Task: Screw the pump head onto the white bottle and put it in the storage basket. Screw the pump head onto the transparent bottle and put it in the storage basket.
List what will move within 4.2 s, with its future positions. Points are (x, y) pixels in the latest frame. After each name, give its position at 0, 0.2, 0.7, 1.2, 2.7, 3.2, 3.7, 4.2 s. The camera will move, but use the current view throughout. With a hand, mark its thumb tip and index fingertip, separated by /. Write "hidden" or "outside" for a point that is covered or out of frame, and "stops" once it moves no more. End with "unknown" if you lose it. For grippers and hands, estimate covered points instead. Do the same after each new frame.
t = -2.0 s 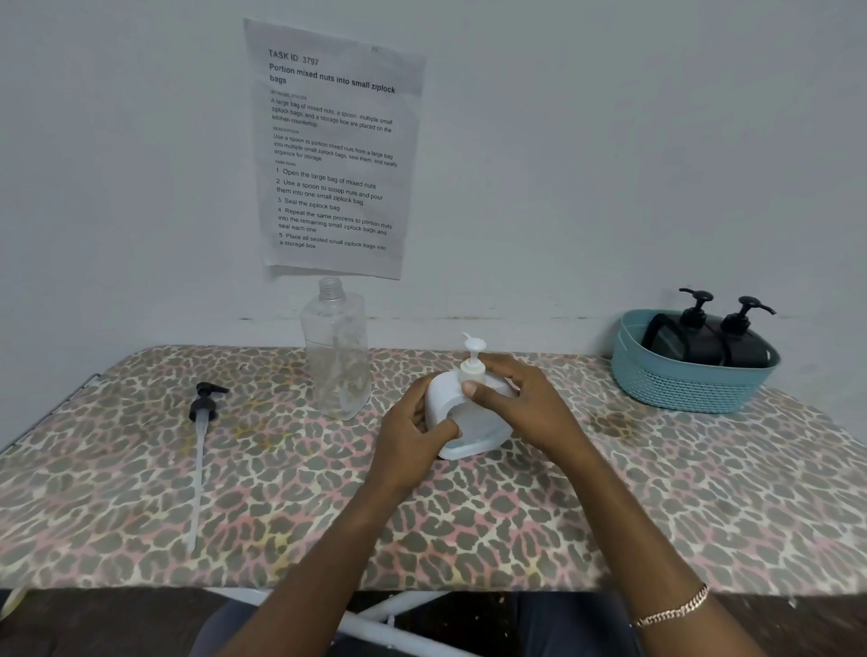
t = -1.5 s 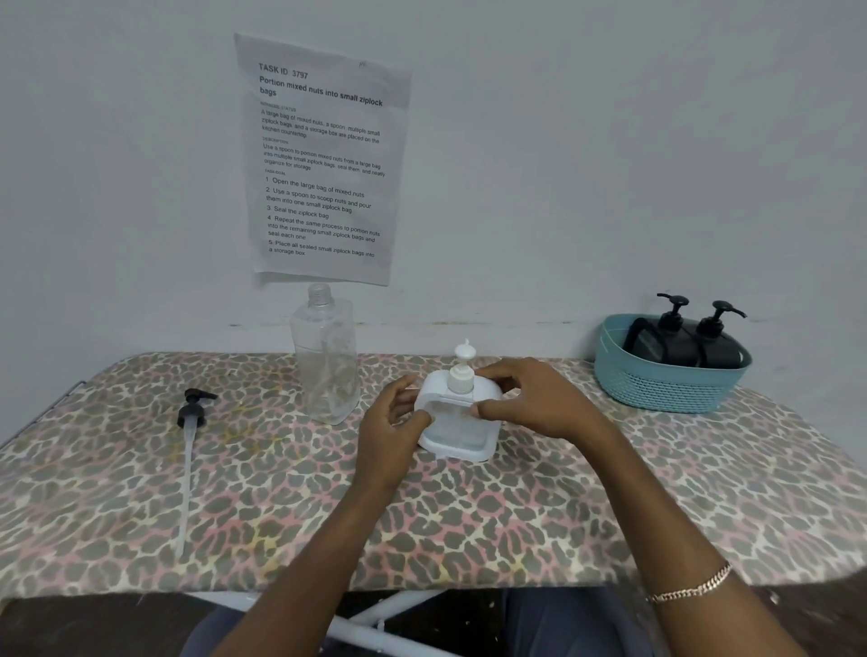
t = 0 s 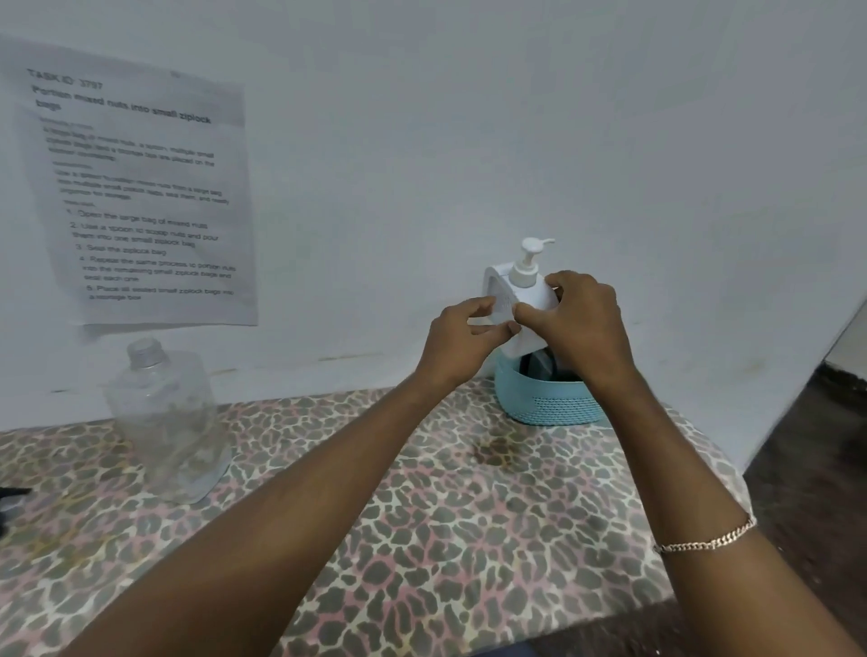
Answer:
white pump bottle: (522, 306) (535, 304) (533, 333) (534, 349) (529, 367) stops
black pump head with tube: (5, 507) (5, 507) (5, 507) (5, 507) (5, 507) (5, 507) (5, 507) outside
left hand: (517, 321)/(491, 295) (531, 317)/(507, 296) (523, 341)/(512, 321) (508, 348)/(513, 339) (427, 381)/(417, 357) (202, 466)/(196, 440) outside outside
right hand: (518, 306)/(540, 301) (531, 304)/(554, 299) (525, 332)/(546, 334) (520, 346)/(545, 351) (466, 359)/(470, 343) (238, 418)/(247, 402) outside outside

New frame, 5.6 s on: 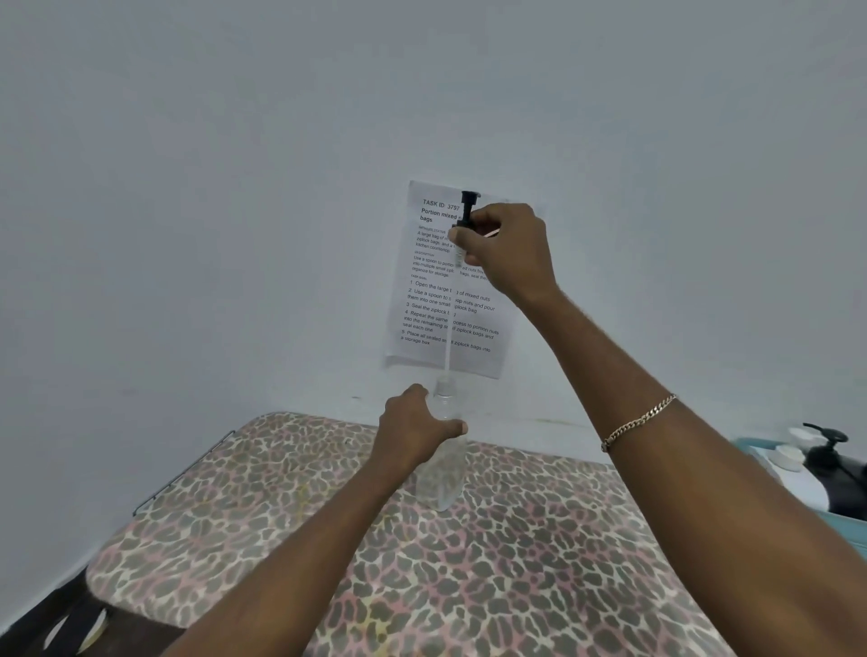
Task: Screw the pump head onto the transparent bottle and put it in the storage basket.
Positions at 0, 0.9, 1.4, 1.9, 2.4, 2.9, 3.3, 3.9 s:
black pump head with tube: (463, 233) (479, 368) (516, 400) (520, 416) stops
transparent bottle: (443, 451) (477, 457) (508, 491) (511, 503) stops
left hand: (465, 423)/(425, 399) (494, 422)/(461, 378) (529, 459)/(505, 416) (530, 475)/(508, 426) (528, 478)/(505, 423) (527, 477)/(505, 424) (525, 477)/(509, 430) (527, 475)/(504, 424)
right hand: (457, 232)/(463, 233) (485, 374)/(475, 358) (504, 417)/(519, 394) (515, 432)/(511, 405) (519, 434)/(512, 402) (514, 429)/(510, 401) (499, 431)/(519, 413) (515, 435)/(515, 411)

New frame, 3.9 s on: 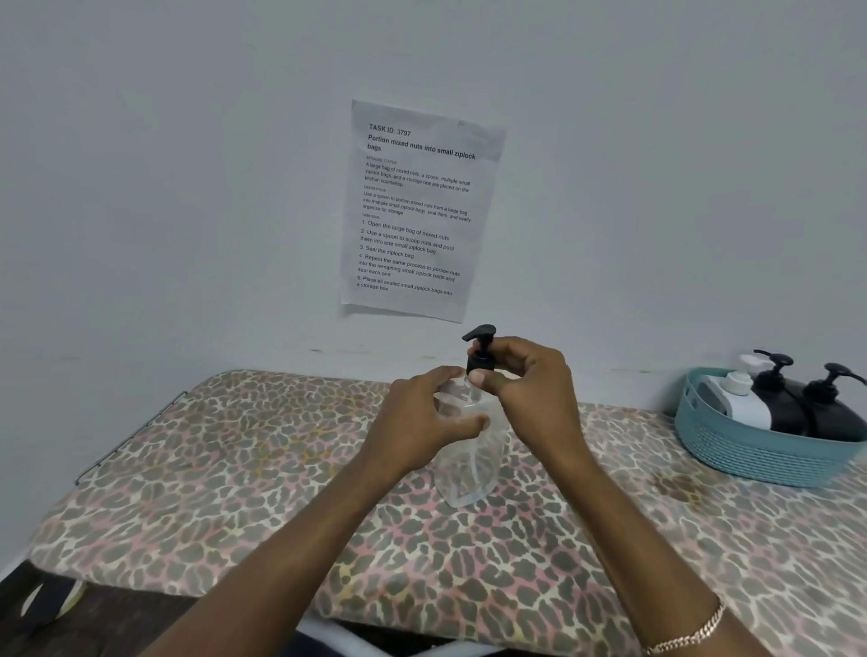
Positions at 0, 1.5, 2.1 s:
black pump head with tube: (481, 359) (632, 331) (683, 329)
transparent bottle: (470, 444) (616, 397) (667, 393)
left hand: (486, 416)/(464, 367) (607, 368)/(575, 351) (682, 365)/(640, 346)
right hand: (474, 376)/(473, 352) (609, 393)/(653, 363) (662, 379)/(707, 366)

